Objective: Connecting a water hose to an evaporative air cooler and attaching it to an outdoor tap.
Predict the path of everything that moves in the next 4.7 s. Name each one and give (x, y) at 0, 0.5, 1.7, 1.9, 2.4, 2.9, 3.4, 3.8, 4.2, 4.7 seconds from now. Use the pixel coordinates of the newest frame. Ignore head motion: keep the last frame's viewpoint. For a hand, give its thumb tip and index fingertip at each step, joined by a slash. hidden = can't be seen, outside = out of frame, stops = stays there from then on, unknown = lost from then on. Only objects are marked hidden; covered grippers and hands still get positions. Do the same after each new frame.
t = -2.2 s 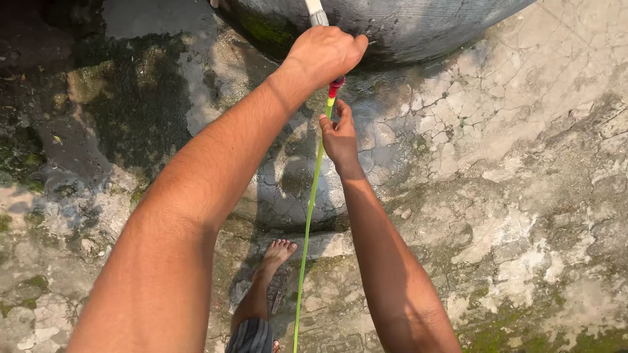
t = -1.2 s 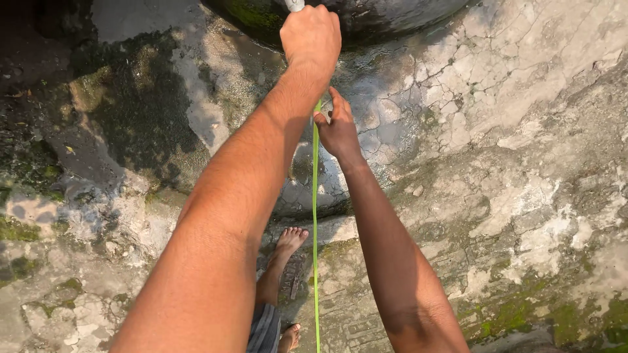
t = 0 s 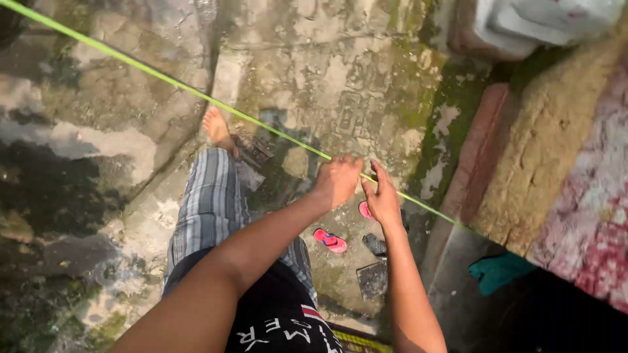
green water hose: (235, 112) (235, 112) (235, 112) (235, 112) (235, 112) (235, 112) outside outside outside outside
left hand: (350, 177)/(354, 158) (441, 315)/(446, 311) outside outside outside outside outside outside outside outside
right hand: (363, 181)/(374, 160) (425, 338)/(437, 336) outside outside outside outside outside outside outside outside

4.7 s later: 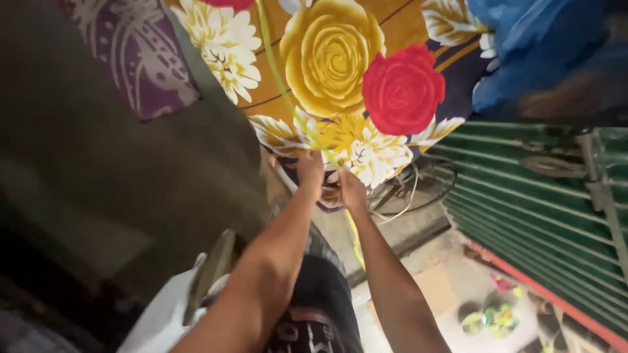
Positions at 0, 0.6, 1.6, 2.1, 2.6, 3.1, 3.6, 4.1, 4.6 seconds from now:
green water hose: (310, 137) (245, 55) outside outside outside outside outside outside hidden
left hand: (320, 147)/(313, 142) (251, 2)/(258, 10) outside outside outside outside unknown
right hand: (342, 165)/(341, 171) (276, 152)/(292, 145) outside outside outside outside outside outside unknown

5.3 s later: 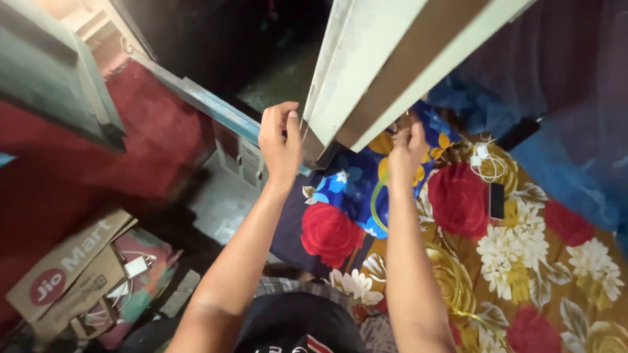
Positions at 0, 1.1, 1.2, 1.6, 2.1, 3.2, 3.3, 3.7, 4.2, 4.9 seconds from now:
green water hose: (375, 201) (355, 167) (353, 171) (357, 179) (367, 205) (348, 171) (347, 173) (345, 169) (342, 169) (338, 177)
left hand: (293, 115)/(295, 110) (331, 93)/(329, 92) (329, 92)/(327, 89) (327, 85)/(326, 77) (319, 84)/(320, 77) (307, 78)/(309, 71) (307, 79)/(309, 70) (305, 75)/(308, 65) (302, 74)/(303, 65) (290, 82)/(294, 76)
right hand: (405, 130)/(411, 113) (396, 130)/(407, 113) (401, 122)/(414, 112) (401, 143)/(409, 141) (308, 172)/(312, 173) (267, 160)/(270, 151) (275, 168)/(276, 160) (273, 153)/(275, 145) (269, 189)/(268, 182) (327, 85)/(316, 85)

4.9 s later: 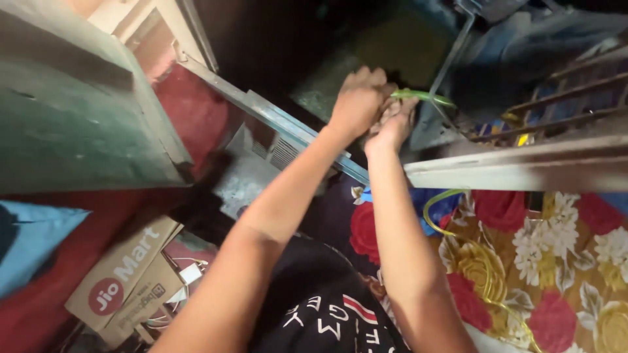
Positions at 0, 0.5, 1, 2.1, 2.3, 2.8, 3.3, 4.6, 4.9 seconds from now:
green water hose: (428, 208) (439, 206) (464, 238) (387, 208) (387, 208) (387, 208) (563, 352) outside outside
left hand: (385, 105)/(389, 97) (400, 119)/(388, 112) (367, 113)/(371, 105) (468, 296)/(472, 290) outside/(527, 349) outside outside outside outside
right hand: (412, 97)/(390, 91) (375, 198)/(371, 187) (439, 225)/(439, 215) (444, 276)/(447, 266) (484, 326)/(486, 315) outside outside outside outside

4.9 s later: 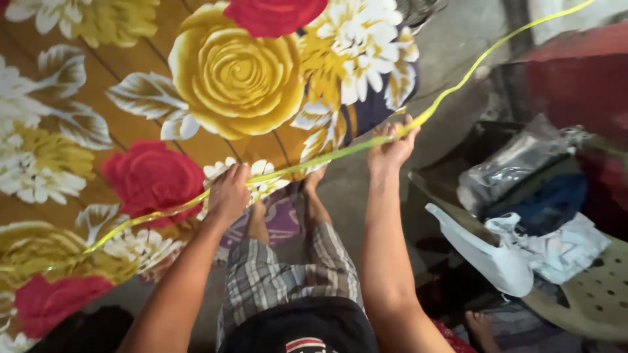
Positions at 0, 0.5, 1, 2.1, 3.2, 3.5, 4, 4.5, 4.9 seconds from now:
green water hose: (309, 164) (283, 81) (240, 96) (105, 211) (95, 201) (91, 199) (102, 190) stops
left hand: (244, 182)/(248, 175) (201, 147)/(198, 132) (222, 160)/(195, 135) (98, 254)/(84, 247) (77, 232)/(54, 223) (75, 233)/(53, 224) (114, 199)/(110, 194) (115, 190)/(113, 194) (111, 195)/(106, 193)
right hand: (421, 128)/(408, 118) (334, 57)/(326, 61) (277, 133)/(275, 112) (146, 191)/(138, 178) (131, 187)/(128, 181) (129, 190)/(120, 180) (130, 182)/(120, 180) (131, 182)/(118, 179) (138, 184)/(120, 181)

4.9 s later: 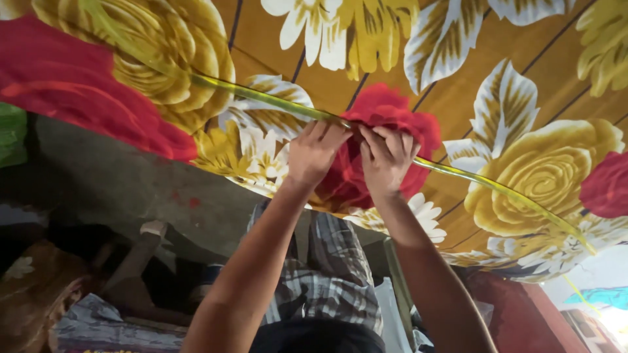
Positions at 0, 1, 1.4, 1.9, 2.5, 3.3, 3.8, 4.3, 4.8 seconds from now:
green water hose: (351, 125) (354, 126) (355, 129) (324, 126) (288, 139) stops
left hand: (346, 135)/(345, 128) (350, 130)/(346, 117) (349, 130)/(344, 118) (318, 146)/(321, 122) (202, 231)/(188, 203) (68, 302)/(42, 268) (78, 264)/(58, 209) outside outside
right hand: (362, 143)/(361, 127) (361, 132)/(364, 124) (361, 138)/(368, 125) (323, 163)/(337, 128) (229, 226)/(219, 189) (115, 274)/(109, 229) (135, 262)/(138, 210) (61, 190)/(60, 140) outside

